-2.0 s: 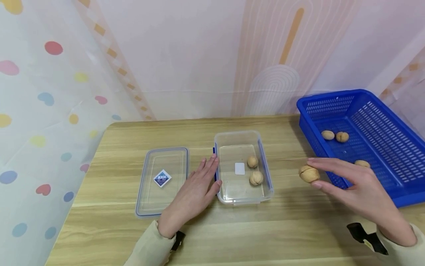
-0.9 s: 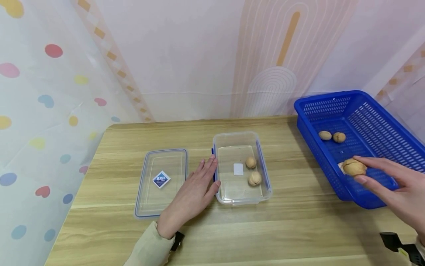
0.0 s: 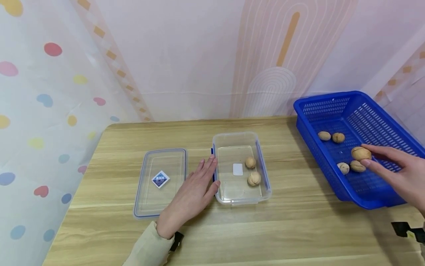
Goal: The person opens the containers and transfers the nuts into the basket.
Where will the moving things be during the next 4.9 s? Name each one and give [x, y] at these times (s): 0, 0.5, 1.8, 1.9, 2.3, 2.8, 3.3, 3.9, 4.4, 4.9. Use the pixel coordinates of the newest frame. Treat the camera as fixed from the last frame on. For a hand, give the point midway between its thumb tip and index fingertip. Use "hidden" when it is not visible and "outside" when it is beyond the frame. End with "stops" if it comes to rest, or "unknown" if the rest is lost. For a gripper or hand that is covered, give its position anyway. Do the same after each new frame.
brown walnut with dark seam: [361, 154] [358, 151] [346, 154] [346, 155] [348, 155] [347, 156] stops
right hand: [351, 151] [348, 150] [335, 152] [335, 153] [337, 155] [335, 156] [339, 155] [346, 146] [336, 151] [313, 157]

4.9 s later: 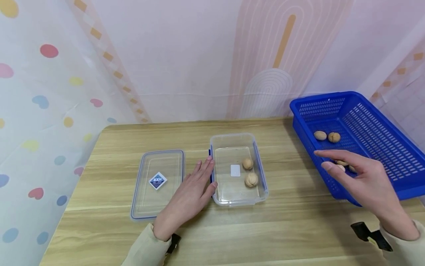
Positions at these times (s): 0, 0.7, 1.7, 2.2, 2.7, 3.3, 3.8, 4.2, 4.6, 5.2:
right hand: [309, 158] [279, 168] [250, 173] [243, 172] [238, 177] [238, 177] [238, 178] [239, 179] [237, 178] [236, 177]

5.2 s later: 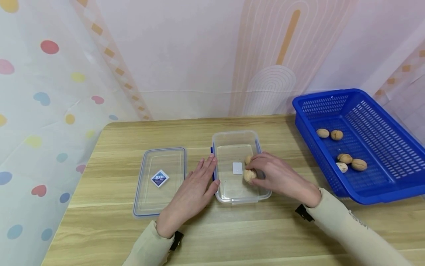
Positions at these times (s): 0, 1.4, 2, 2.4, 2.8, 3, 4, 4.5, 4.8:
large pale walnut: [250, 175] [276, 170] [305, 165] [327, 161] [346, 159] [354, 159] [378, 151] [376, 154] [371, 158]
right hand: [238, 175] [266, 171] [293, 167] [314, 162] [334, 159] [341, 156] [366, 144] [364, 148] [359, 153]

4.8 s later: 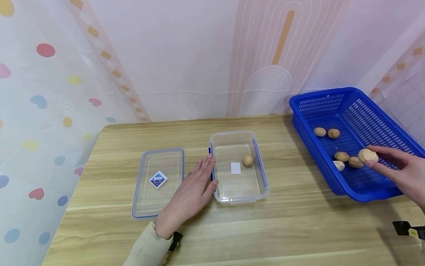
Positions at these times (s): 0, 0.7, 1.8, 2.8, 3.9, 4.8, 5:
large pale walnut: [368, 156] [366, 152] [359, 150] [357, 154] stops
right hand: [356, 151] [354, 149] [349, 147] [347, 152] [362, 140] [349, 142] [340, 146]

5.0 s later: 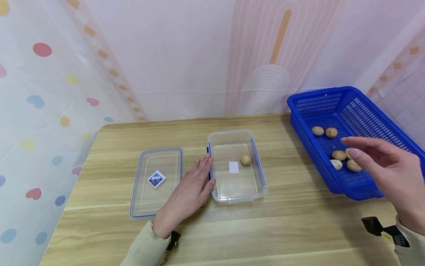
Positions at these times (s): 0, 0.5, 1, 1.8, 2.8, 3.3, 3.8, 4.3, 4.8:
right hand: [336, 145] [323, 149] [297, 154] [250, 156] [236, 159] [235, 160] [234, 161] [231, 165] [231, 166]

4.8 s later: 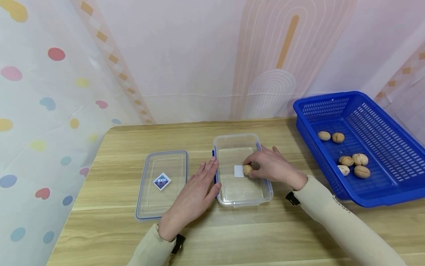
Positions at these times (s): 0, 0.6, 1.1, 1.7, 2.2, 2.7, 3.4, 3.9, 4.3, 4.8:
small round tan walnut: [248, 170] [247, 166] [253, 163] [264, 162] [279, 162] [299, 160] [331, 157] [349, 157] [353, 155] [349, 153]
right hand: [236, 170] [237, 165] [243, 162] [254, 161] [268, 161] [288, 160] [321, 157] [340, 154] [344, 152] [338, 151]

